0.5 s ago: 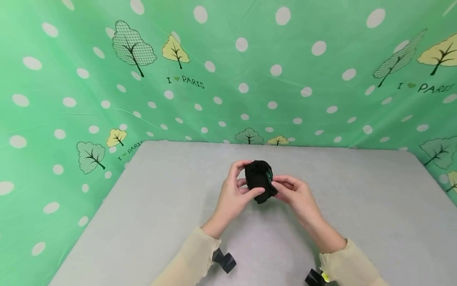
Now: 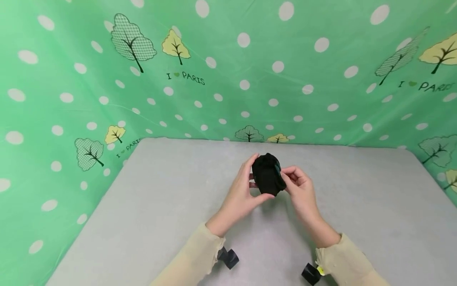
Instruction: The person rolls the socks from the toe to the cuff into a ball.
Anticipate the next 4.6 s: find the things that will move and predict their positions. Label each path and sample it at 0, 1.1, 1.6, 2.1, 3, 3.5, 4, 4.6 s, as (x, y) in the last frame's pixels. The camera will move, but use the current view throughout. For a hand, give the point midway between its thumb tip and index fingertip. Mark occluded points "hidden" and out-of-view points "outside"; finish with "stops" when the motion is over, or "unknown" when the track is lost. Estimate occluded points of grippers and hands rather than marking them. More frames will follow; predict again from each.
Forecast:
black rolled socks: (268, 174) (255, 170) (259, 172) (260, 170) (261, 175) (255, 177) (267, 179) (260, 177)
left hand: (264, 175) (248, 166) (252, 172) (258, 173) (259, 174) (249, 175) (256, 183) (258, 179)
right hand: (278, 173) (266, 189) (270, 184) (270, 183) (274, 179) (268, 191) (280, 183) (269, 192)

